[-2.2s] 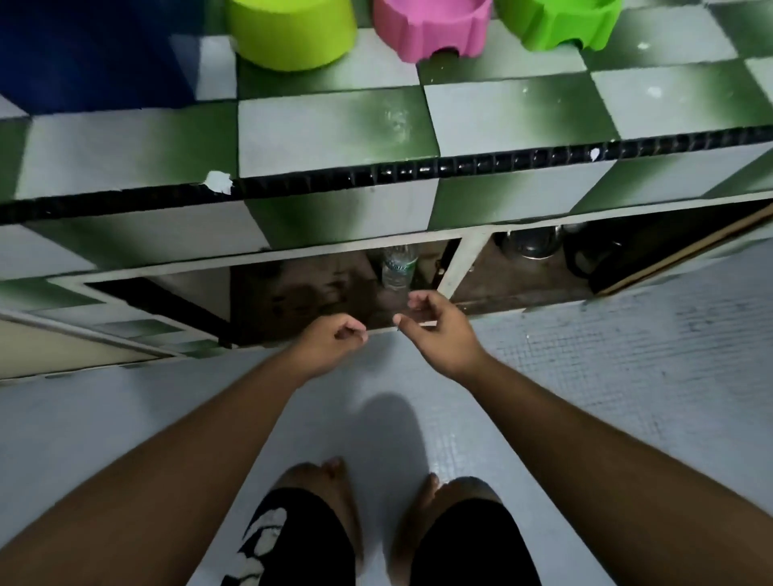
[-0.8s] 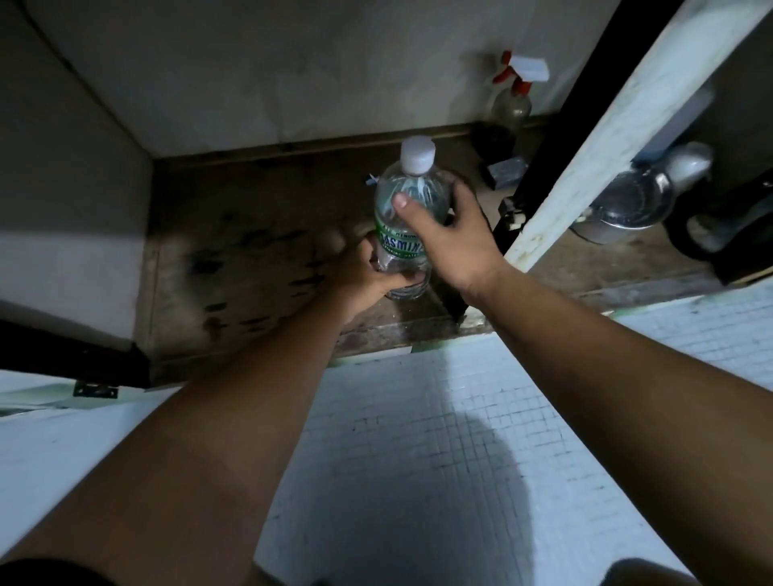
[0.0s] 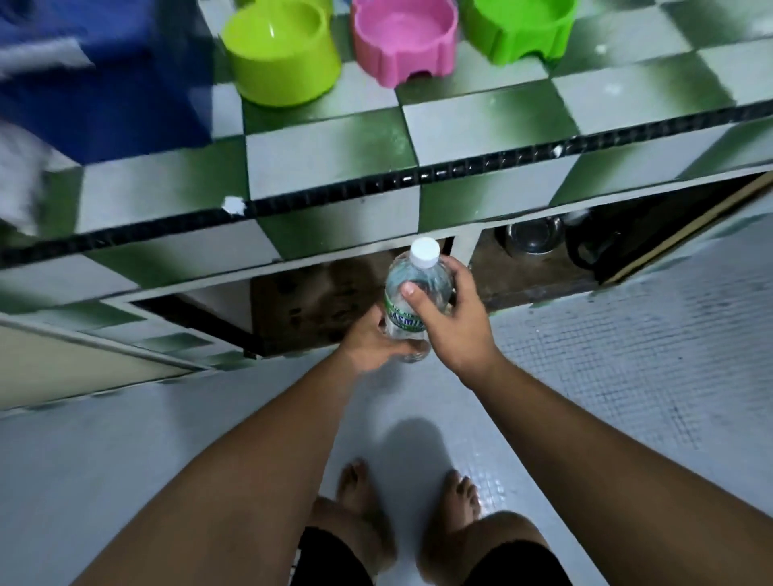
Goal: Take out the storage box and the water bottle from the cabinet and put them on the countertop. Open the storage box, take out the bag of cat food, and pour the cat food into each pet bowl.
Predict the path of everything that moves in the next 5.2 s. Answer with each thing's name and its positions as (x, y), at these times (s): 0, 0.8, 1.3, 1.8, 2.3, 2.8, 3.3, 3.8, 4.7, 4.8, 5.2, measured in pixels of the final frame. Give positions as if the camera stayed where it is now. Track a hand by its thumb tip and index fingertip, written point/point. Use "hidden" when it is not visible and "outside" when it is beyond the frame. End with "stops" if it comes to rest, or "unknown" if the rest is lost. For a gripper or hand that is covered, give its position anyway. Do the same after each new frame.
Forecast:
clear water bottle with green label: (414, 302) (673, 24) outside outside outside outside outside outside hidden hidden hidden
left hand: (417, 357)/(413, 315) (645, 182)/(597, 121) outside outside outside outside outside outside outside/(16, 77) outside/(20, 86) (16, 36)/(12, 66)
right hand: (405, 291)/(431, 264) outside outside outside outside outside outside outside outside outside outside

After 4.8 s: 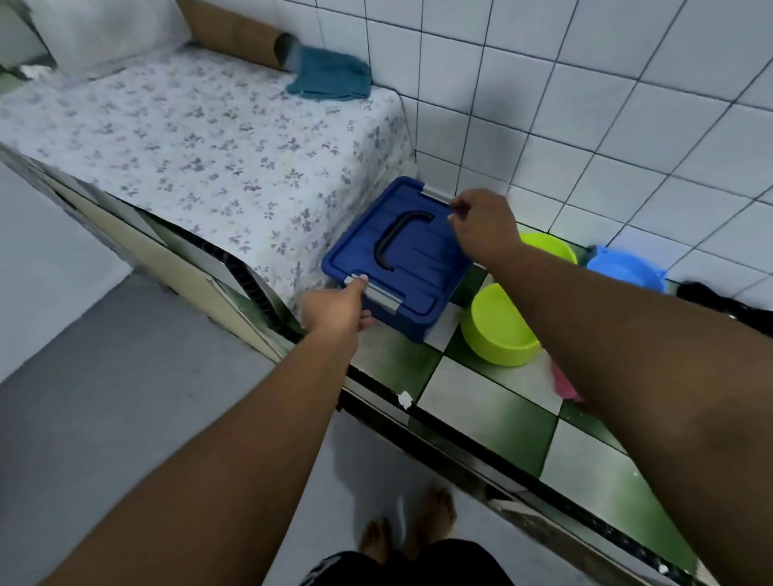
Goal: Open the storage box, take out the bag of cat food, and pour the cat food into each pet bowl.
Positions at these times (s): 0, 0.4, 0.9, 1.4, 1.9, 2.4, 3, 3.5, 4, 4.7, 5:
blue storage box lid with black handle: (402, 246) (402, 246) (402, 246) (402, 246) (402, 246) (410, 255) (418, 250) (420, 224) (325, 169) (298, 178) (299, 175)
left hand: (365, 275)/(355, 294) (372, 269)/(359, 281) (374, 275)/(360, 279) (368, 280)/(361, 281) (365, 282)/(360, 282) (331, 254)/(312, 253) (343, 247)/(325, 233) (336, 219)/(316, 194) (253, 159)/(228, 148) (219, 165)/(199, 157) (223, 161)/(194, 149)
right hand: (451, 214)/(452, 207) (444, 203)/(449, 193) (466, 205)/(458, 196) (456, 204)/(455, 189) (469, 198)/(461, 189) (468, 187)/(476, 200) (494, 200)/(491, 207) (498, 177)/(496, 179) (340, 123)/(374, 122) (305, 131)/(340, 123) (307, 126)/(340, 122)

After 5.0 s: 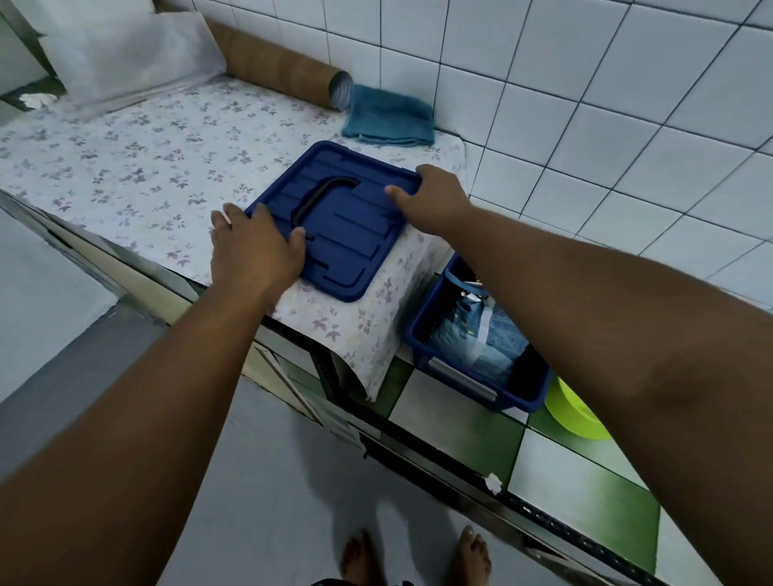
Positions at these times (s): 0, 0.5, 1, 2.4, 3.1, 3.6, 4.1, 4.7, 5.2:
blue storage box lid with black handle: (336, 215) (310, 200) (310, 200) (310, 200) (310, 200) hidden hidden hidden hidden
light blue cat food bag with white seam: (478, 335) (486, 329) (485, 331) (671, 282) outside outside outside outside outside
left hand: (297, 227)/(256, 208) (486, 298)/(469, 285) (485, 331)/(465, 321) (636, 344)/(639, 260) outside outside outside outside outside
right hand: (388, 185)/(416, 176) (531, 282)/(537, 277) (511, 306)/(519, 293) outside outside outside outside outside outside

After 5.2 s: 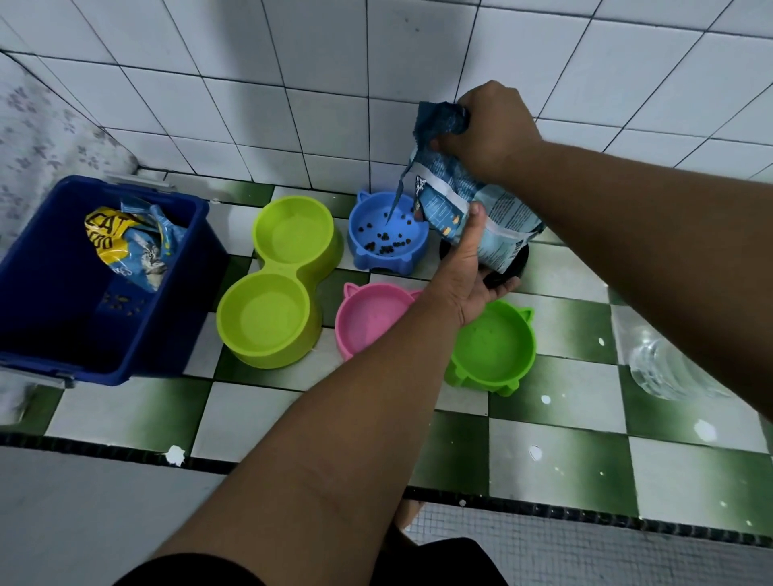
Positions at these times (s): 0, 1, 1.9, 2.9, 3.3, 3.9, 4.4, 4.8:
light blue cat food bag with white seam: (471, 199) (469, 199) (485, 188) (584, 227) (578, 232) (570, 233) (582, 235) (568, 228)
left hand: (480, 203)/(501, 229) (489, 192)/(499, 224) (500, 191)/(454, 205) (612, 251)/(598, 262) (612, 253)/(599, 263) (608, 250)/(591, 263) (611, 251)/(595, 262) (608, 238)/(598, 255)
right hand: (433, 145)/(461, 141) (428, 142)/(452, 137) (475, 124)/(491, 133) (564, 165)/(592, 176) (542, 177)/(567, 181) (534, 179)/(554, 179) (550, 180)/(584, 184) (542, 172)/(569, 178)

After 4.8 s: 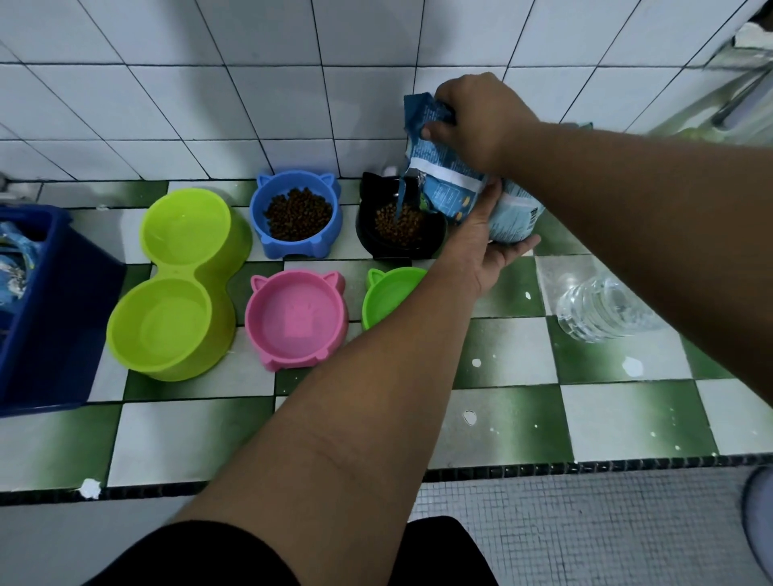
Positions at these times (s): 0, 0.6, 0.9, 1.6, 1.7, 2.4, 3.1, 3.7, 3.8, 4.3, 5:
light blue cat food bag with white seam: (467, 184) (488, 181) (479, 173) (360, 292) (354, 295) (333, 304) (339, 303) (362, 295) (364, 296) (481, 288) (489, 303)
left hand: (508, 188)/(508, 207) (519, 199)/(476, 216) (525, 205)/(460, 202) (411, 316)/(400, 303) (406, 317)/(398, 308) (377, 307)/(390, 316) (384, 307)/(395, 323) (409, 311)/(397, 313) (413, 310)/(388, 305) (520, 312)/(481, 303) (544, 313)/(526, 316)
right hand: (426, 126)/(454, 129) (463, 117)/(481, 127) (477, 96)/(489, 96) (295, 236)/(327, 235) (286, 246)/(314, 242) (261, 255)/(280, 248) (262, 253)/(284, 245) (295, 241)/(317, 238) (301, 238)/(317, 237) (433, 220)/(468, 222) (427, 259)/(452, 251)

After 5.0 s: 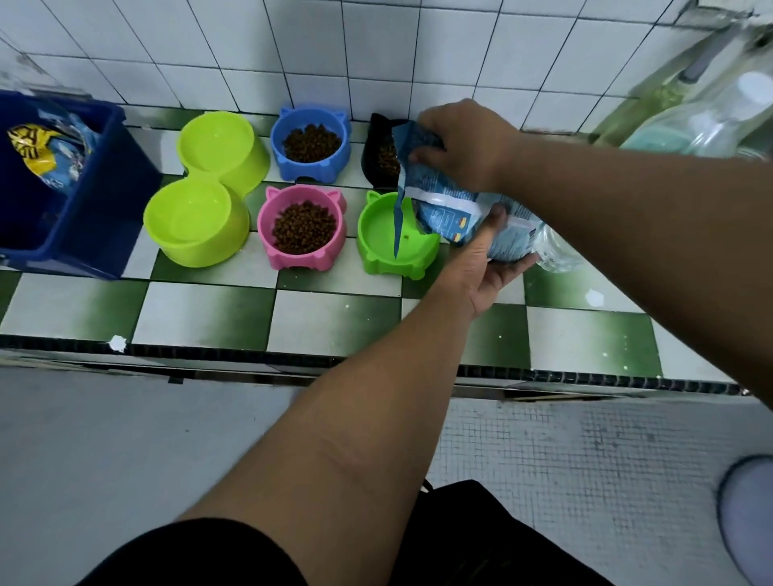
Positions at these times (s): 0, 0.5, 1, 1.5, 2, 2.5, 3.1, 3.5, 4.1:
light blue cat food bag with white seam: (461, 205) (460, 207) (462, 206) (466, 207) (493, 208) (490, 218) (335, 168) (65, 106) outside
left hand: (507, 217)/(498, 233) (500, 217)/(495, 232) (501, 215)/(496, 230) (505, 218)/(501, 233) (481, 206)/(461, 219) (433, 179)/(443, 197) (270, 117)/(266, 115) outside outside
right hand: (411, 154)/(431, 148) (408, 152)/(418, 148) (410, 145)/(416, 139) (420, 147)/(436, 145) (496, 135)/(500, 146) (541, 147)/(536, 155) (391, 82)/(386, 91) (81, 6)/(92, 13) outside

